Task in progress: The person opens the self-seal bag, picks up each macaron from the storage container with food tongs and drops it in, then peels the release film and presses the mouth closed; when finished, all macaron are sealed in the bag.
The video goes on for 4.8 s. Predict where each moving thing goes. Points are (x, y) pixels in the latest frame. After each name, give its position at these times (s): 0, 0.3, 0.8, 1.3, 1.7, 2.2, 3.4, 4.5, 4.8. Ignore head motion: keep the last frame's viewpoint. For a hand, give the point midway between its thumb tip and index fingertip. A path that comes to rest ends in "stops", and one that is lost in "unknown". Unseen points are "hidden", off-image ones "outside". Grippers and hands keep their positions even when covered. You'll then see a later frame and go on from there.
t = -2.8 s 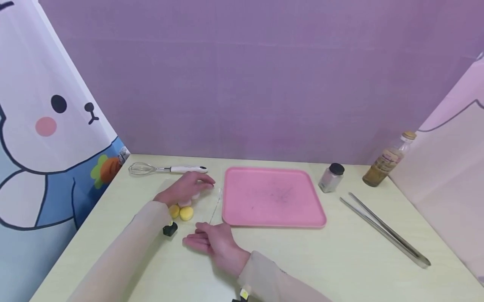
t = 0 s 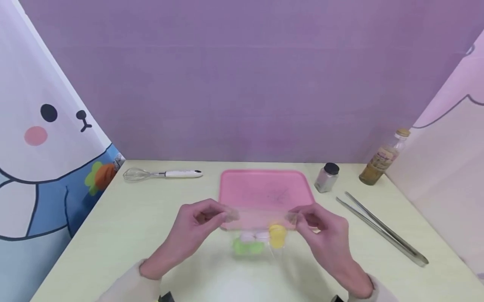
clear self-seal bag of macarons: (259, 233) (260, 234) (263, 235) (263, 236) (264, 233) (264, 234) (253, 240) (250, 243) (250, 243)
left hand: (228, 215) (229, 217) (233, 224) (235, 216) (239, 216) (237, 216) (239, 219) (241, 223) (241, 223)
right hand: (297, 217) (298, 218) (300, 219) (299, 220) (298, 215) (298, 216) (249, 209) (244, 213) (245, 212)

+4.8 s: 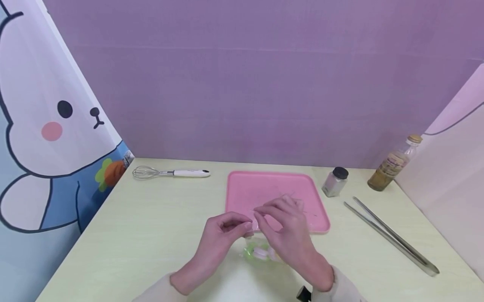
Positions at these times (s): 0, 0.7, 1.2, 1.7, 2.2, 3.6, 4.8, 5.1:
clear self-seal bag of macarons: (259, 244) (259, 246) (259, 246) (260, 246) (260, 246) (270, 237) stops
thin clear release film strip: hidden hidden hidden (259, 211) (259, 210) (287, 193) (360, 181) (361, 188)
right hand: (254, 213) (254, 212) (255, 211) (256, 209) (257, 209) (290, 189) (375, 163) (369, 163)

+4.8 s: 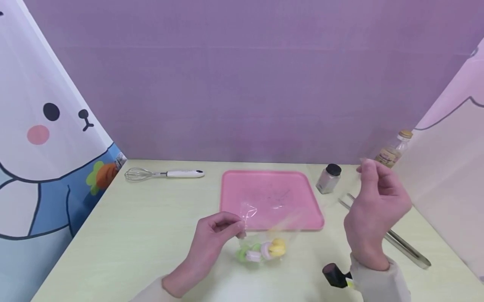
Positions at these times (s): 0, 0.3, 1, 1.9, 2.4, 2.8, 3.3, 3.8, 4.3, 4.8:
clear self-seal bag of macarons: (265, 237) (265, 238) (264, 238) (264, 238) (264, 237) (264, 237) (265, 244) (266, 249) stops
thin clear release film strip: (351, 179) (353, 185) (340, 227) (343, 246) hidden hidden hidden hidden hidden hidden
right hand: (366, 160) (360, 160) (334, 208) (323, 209) (294, 221) (298, 216) (303, 221) (302, 223) (302, 224) (306, 227)

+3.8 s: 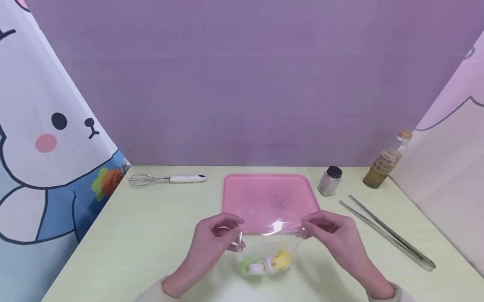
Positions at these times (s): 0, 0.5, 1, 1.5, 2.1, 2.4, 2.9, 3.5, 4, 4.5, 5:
left hand: (241, 228) (241, 225) (239, 231) (238, 238) (238, 234) (243, 236) (242, 235) (244, 231) (243, 227) (250, 235) (250, 238)
right hand: (301, 224) (302, 225) (307, 228) (309, 236) (311, 228) (305, 230) (303, 230) (303, 226) (301, 226) (298, 230) (299, 233)

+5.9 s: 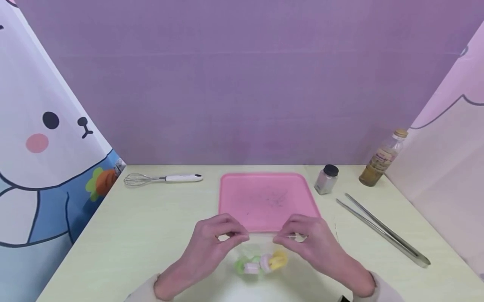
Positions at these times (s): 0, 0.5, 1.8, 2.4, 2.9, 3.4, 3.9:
clear self-seal bag of macarons: (262, 255) (262, 256) (266, 255) (265, 255) (251, 245) (220, 240) (191, 244)
left hand: (247, 238) (244, 238) (262, 243) (249, 239) (229, 228) (193, 222) (166, 216)
right hand: (273, 241) (290, 242) (290, 242) (297, 241) (283, 230) (248, 223) (214, 217)

